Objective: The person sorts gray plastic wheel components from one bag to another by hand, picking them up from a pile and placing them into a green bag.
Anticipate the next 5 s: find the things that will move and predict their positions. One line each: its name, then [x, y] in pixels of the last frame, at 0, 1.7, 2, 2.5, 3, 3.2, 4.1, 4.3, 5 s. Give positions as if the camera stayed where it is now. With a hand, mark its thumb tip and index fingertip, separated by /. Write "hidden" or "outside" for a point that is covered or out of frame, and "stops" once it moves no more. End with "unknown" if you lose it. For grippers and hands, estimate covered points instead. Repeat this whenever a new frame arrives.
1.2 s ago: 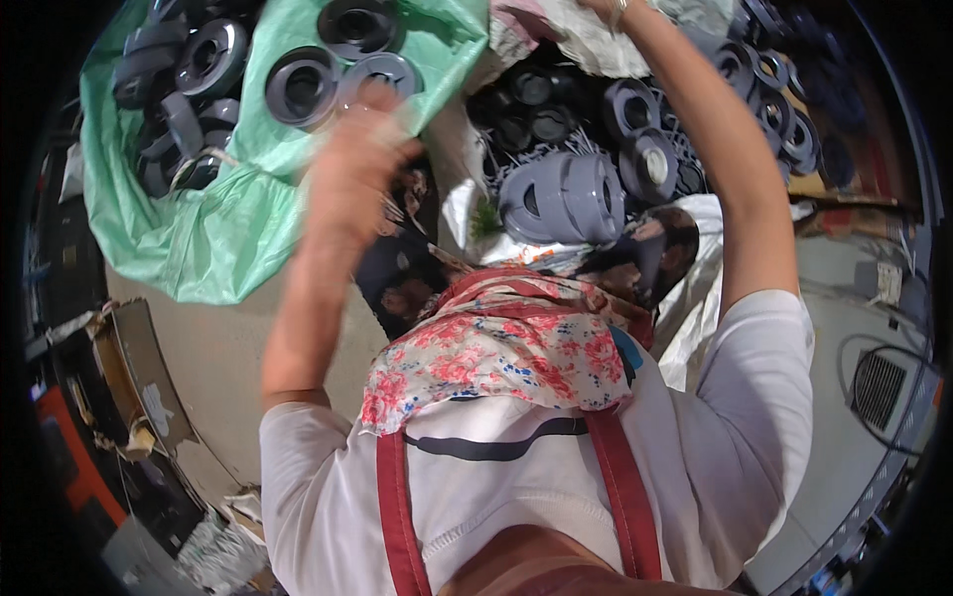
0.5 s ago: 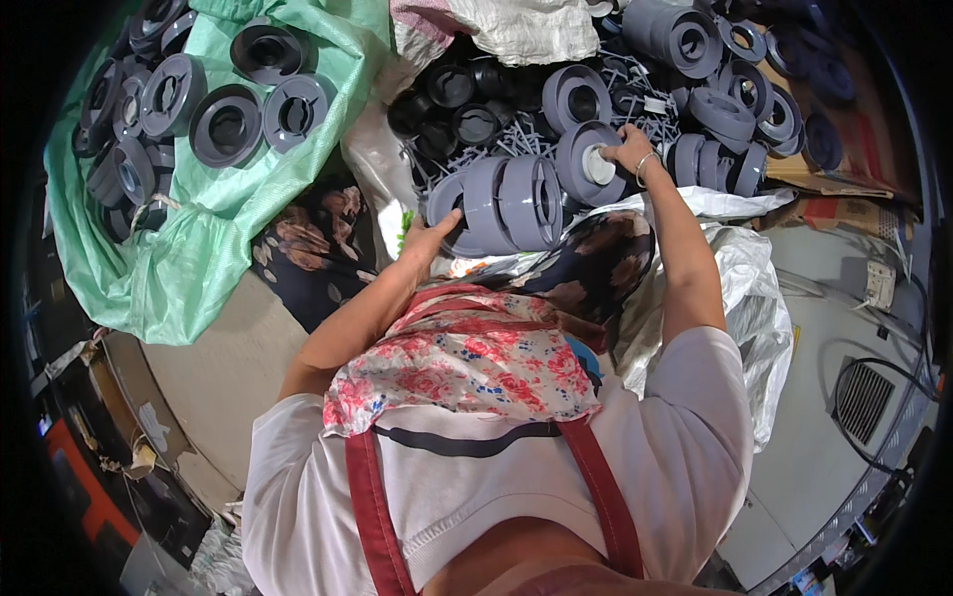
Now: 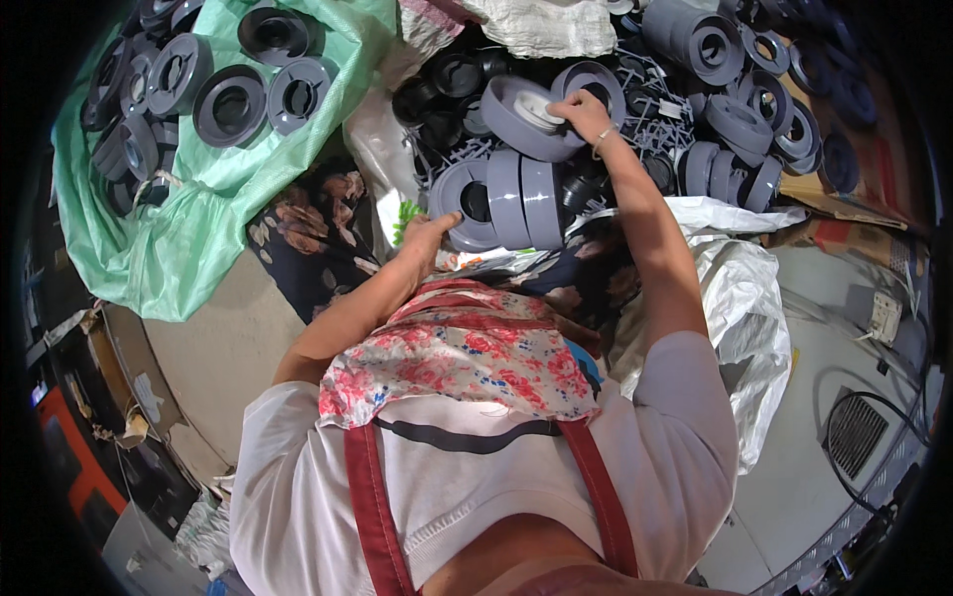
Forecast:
bunch of gray plastic wheels: [712, 67] [712, 67] [712, 67] [712, 67] [710, 89] [707, 85] [565, 133] [543, 117] [543, 117]
gray plastic wheel: hidden hidden hidden hidden hidden hidden [474, 154] [450, 162] [373, 159]
left hand: [454, 215]/[446, 217] [225, 124]/[220, 99] [451, 157]/[456, 121] [637, 27]/[623, 19] outside/[650, 10] [666, 14]/[637, 21] [476, 131]/[446, 136] [466, 144]/[426, 138] [406, 204]/[408, 147]
right hand: [553, 109]/[566, 110] [330, 182]/[320, 165] [627, 145]/[639, 139] [791, 163]/[784, 176] [786, 173]/[783, 183] [773, 153]/[769, 158] [630, 99]/[652, 75] [479, 189]/[492, 144] [462, 74]/[466, 40]

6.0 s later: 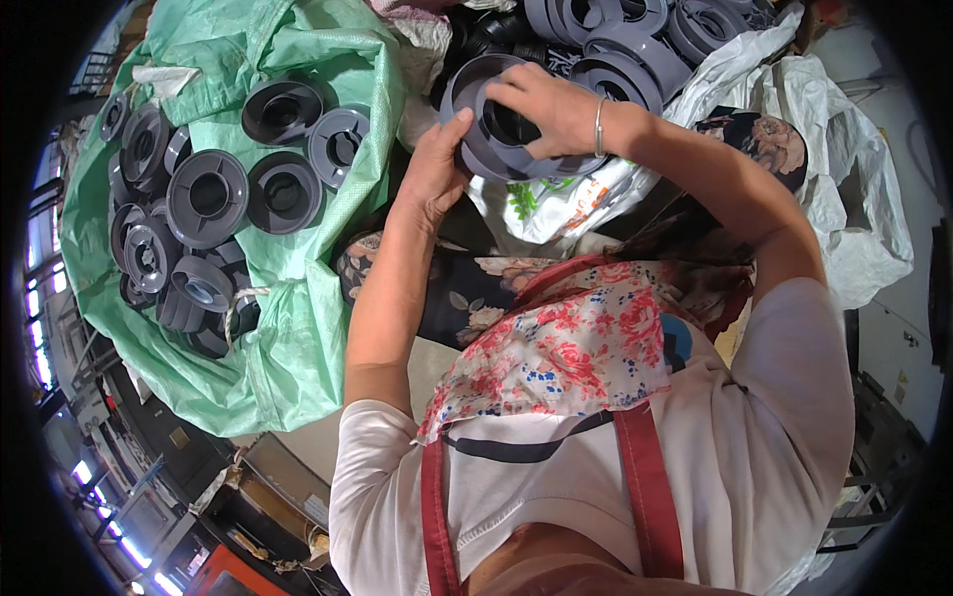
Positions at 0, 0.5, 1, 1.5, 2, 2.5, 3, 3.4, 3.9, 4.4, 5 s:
gray plastic wheel: [499, 118] [501, 122] [515, 132] [461, 112] [508, 124] [508, 124] hidden hidden hidden hidden hidden
gray plastic wheel: hidden hidden hidden [567, 130] [463, 89] [485, 93] [513, 116] [521, 122] [514, 114] [502, 93] [512, 108]
black threaded cap: [511, 118] [515, 121] [529, 135] [460, 109] hidden hidden hidden hidden hidden hidden hidden
black threaded cap: hidden hidden hidden hidden [526, 58] [506, 76] [527, 117] [528, 121] [526, 113] [521, 93] [525, 106]
left hand: [472, 112]/[486, 109] [470, 117]/[493, 115] [480, 121]/[499, 123] [493, 147]/[456, 101] [432, 86]/[452, 90] [457, 86]/[475, 88] [470, 103]/[494, 103] [473, 105]/[498, 105] [472, 105]/[496, 105] [500, 119]/[495, 102] [484, 110]/[499, 101]
right hand: [533, 139]/[491, 88] [544, 140]/[493, 102] [546, 149]/[501, 115] [579, 110]/[572, 82] [539, 65]/[517, 51] [522, 97]/[503, 37] [563, 124]/[497, 101] [560, 136]/[504, 102] [552, 142]/[502, 84] [503, 86]/[512, 86] [518, 126]/[527, 80]

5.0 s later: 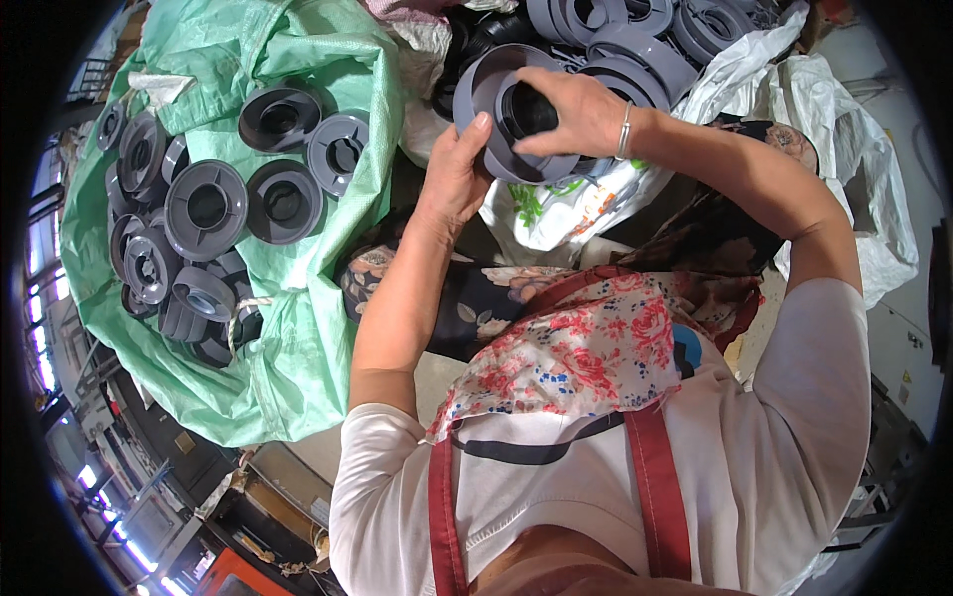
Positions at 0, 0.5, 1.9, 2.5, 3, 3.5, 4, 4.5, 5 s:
gray plastic wheel: [515, 115] [491, 97] hidden hidden hidden hidden hidden hidden hidden
gray plastic wheel: [616, 97] [616, 97] [504, 70] [521, 97] [533, 105] [517, 85] [517, 86] [514, 78] [474, 65]
black threaded cap: hidden hidden [512, 68] [534, 96] [541, 112] [528, 89] [526, 87] [529, 81] [459, 69]
left hand: [487, 117]/[502, 107] [521, 158]/[479, 103] [458, 76]/[486, 71] [482, 93]/[498, 84] [474, 92]/[503, 94] [497, 89]/[501, 75] [483, 87]/[491, 85] [499, 89]/[498, 79] [507, 109]/[480, 62]
right hand: [522, 133]/[531, 85] [559, 118]/[549, 97] [511, 82]/[516, 34] [521, 86]/[565, 94] [572, 127]/[514, 97] [531, 94]/[562, 95] [533, 115]/[539, 63] [526, 80]/[542, 95] [560, 24]/[582, 4]

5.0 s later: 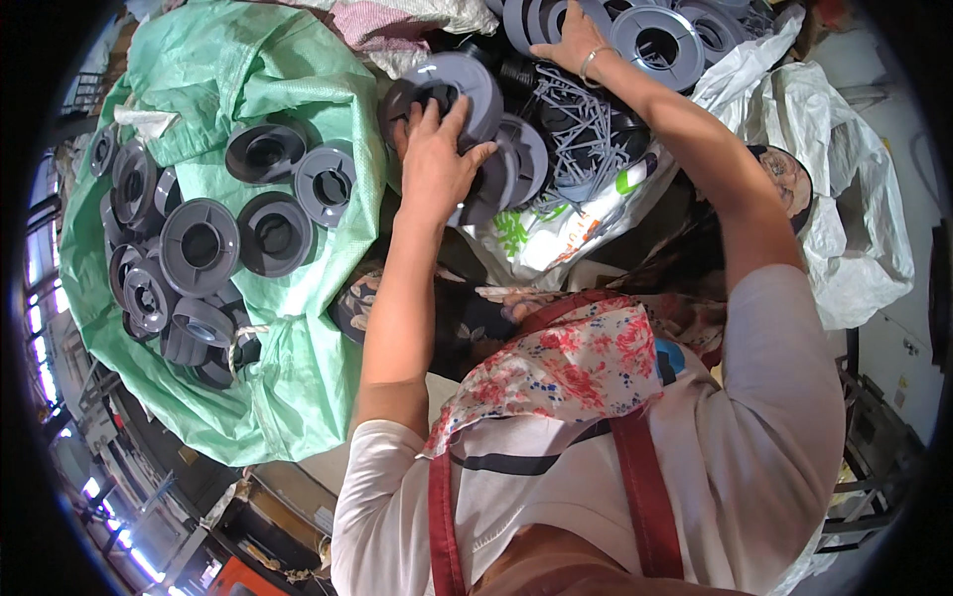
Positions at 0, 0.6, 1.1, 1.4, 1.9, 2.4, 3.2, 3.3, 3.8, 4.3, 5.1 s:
gray plastic wheel: [451, 100] hidden hidden hidden hidden hidden hidden [427, 75] [427, 75] [427, 75] hidden
gray plastic wheel: [575, 22] [452, 71] [468, 81] [457, 78] [515, 81] [523, 92] [480, 31] [470, 66] [485, 77] [524, 92] [435, 50]
black threaded cap: hidden hidden hidden hidden [534, 71] [539, 93] hidden hidden hidden hidden hidden
black threaded cap: hidden hidden hidden hidden hidden hidden hidden hidden [586, 69] [539, 90] [434, 49]
left hand: [487, 139]/[459, 92] [460, 72]/[461, 63] [466, 82]/[464, 74] [463, 81]/[457, 72] [488, 83]/[503, 71] [477, 92]/[500, 80] [454, 73]/[456, 62] [449, 73]/[465, 65] [484, 80]/[485, 74] [488, 93]/[506, 84] [477, 97]/[432, 55]
right hand: [544, 41]/[568, 19] [586, 81]/[582, 73] [609, 49]/[604, 43] [625, 109]/[616, 100] [549, 60]/[553, 25] [555, 112]/[512, 52] [501, 94]/[497, 49] [522, 108]/[516, 78] [592, 92]/[597, 83] [562, 117]/[514, 59] [489, 4]/outside

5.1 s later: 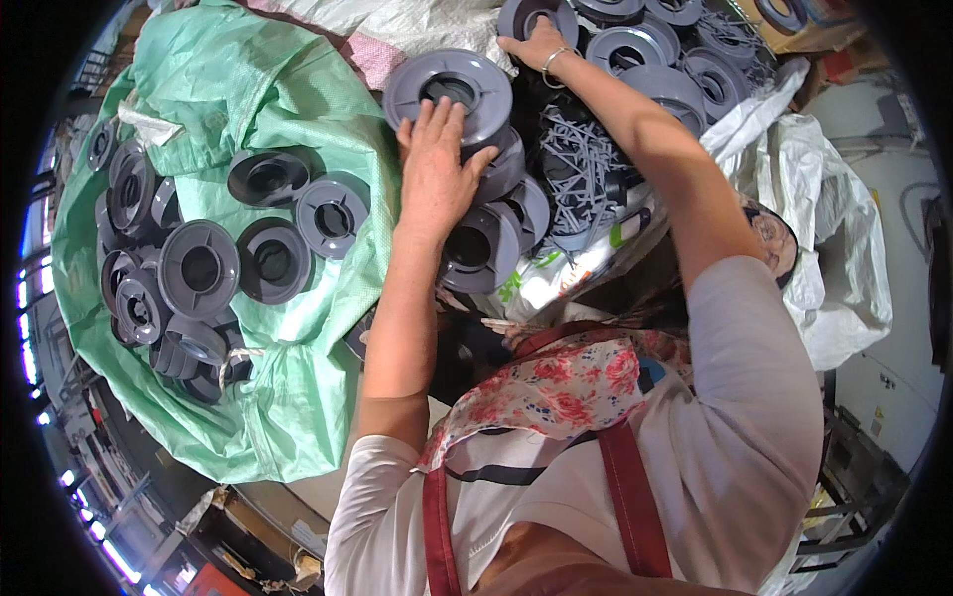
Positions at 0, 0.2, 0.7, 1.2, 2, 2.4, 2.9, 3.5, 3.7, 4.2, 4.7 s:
gray plastic wheel: [448, 98] [452, 97] [442, 100] [430, 102] [430, 102] [430, 102] hidden hidden hidden hidden hidden
gray plastic wheel: [536, 24] [535, 37] [452, 93] [502, 110] [407, 76] [445, 78] stops
gray plastic wheel: [660, 104] [660, 104] [660, 104] [660, 104] [659, 110] [624, 114] [514, 115] [553, 136] [563, 160] [559, 163] [552, 165]
black threaded cap: hidden hidden [532, 77] [512, 105] [384, 74] [442, 69] stops
black threaded cap: hidden hidden hidden hidden hidden hidden [573, 106] [563, 125] [566, 149] [566, 132] [568, 149]
left hand: [485, 149]/[444, 101] [468, 120]/[444, 101] [422, 107]/[441, 95] [477, 120]/[489, 103] [466, 123]/[398, 71] [553, 186]/[550, 123] [534, 157]/[518, 142] [516, 135]/[537, 128] [520, 149]/[538, 143] [549, 182]/[540, 148] [559, 222]/[522, 158]
right hand: [499, 44]/[538, 27] [515, 34]/[522, 22] [536, 93]/[527, 67] [528, 137]/[529, 103] [596, 124]/[591, 68] [643, 106]/[645, 60] [569, 115]/[574, 108] [563, 158]/[563, 107] [578, 181]/[558, 114] [561, 160]/[563, 102] [574, 146]/[551, 159]

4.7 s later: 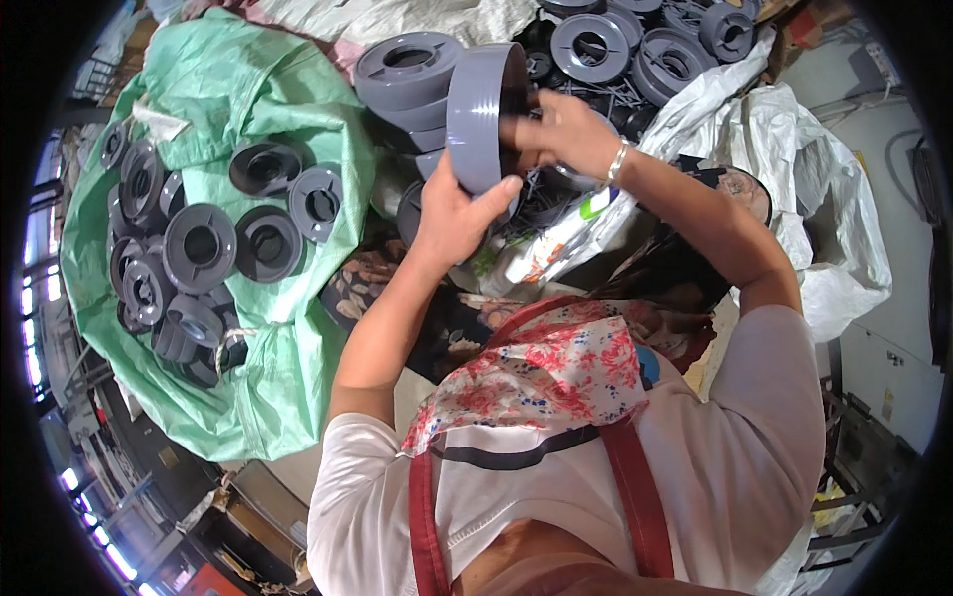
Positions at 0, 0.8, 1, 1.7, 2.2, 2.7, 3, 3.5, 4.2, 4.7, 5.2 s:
gray plastic wheel: [487, 119] [395, 24] [413, 18] [413, 18] hidden hidden hidden hidden hidden hidden hidden
gray plastic wheel: [590, 48] [541, 52] [504, 81] [505, 83] [505, 95] [486, 85] [393, 54] hidden hidden hidden hidden
gray plastic wheel: [584, 149] [584, 149] [584, 149] [584, 149] [584, 149] [584, 149] [581, 151] [510, 94] [521, 100] [545, 132] [492, 91]
black threaded cap: [521, 119] [381, 29] [401, 16] hidden hidden hidden hidden hidden hidden hidden hidden
black threaded cap: hidden hidden hidden [520, 76] [521, 95] [517, 94] [392, 45] hidden hidden hidden hidden
black threaded cap: hidden hidden hidden hidden hidden hidden hidden hidden [544, 98] [555, 126] [516, 93]
left hand: [508, 179]/[475, 127] [456, 79]/[449, 55] [461, 74]/[481, 77] [475, 85]/[494, 79] [478, 97]/[496, 80] [498, 132]/[456, 77] [446, 102]/[397, 49] [522, 112]/[502, 102] [501, 98]/[514, 97] [502, 106]/[527, 117] [510, 118]/[499, 97]
right hand: [517, 109]/[506, 129] outside/[557, 10] [563, 54]/[570, 64] [524, 106]/[516, 53] [524, 126]/[497, 58] [521, 64]/[512, 109] [583, 142]/[606, 117] [630, 119]/[631, 115] [548, 118]/[561, 113] [563, 159]/[534, 91] [527, 112]/[537, 99]

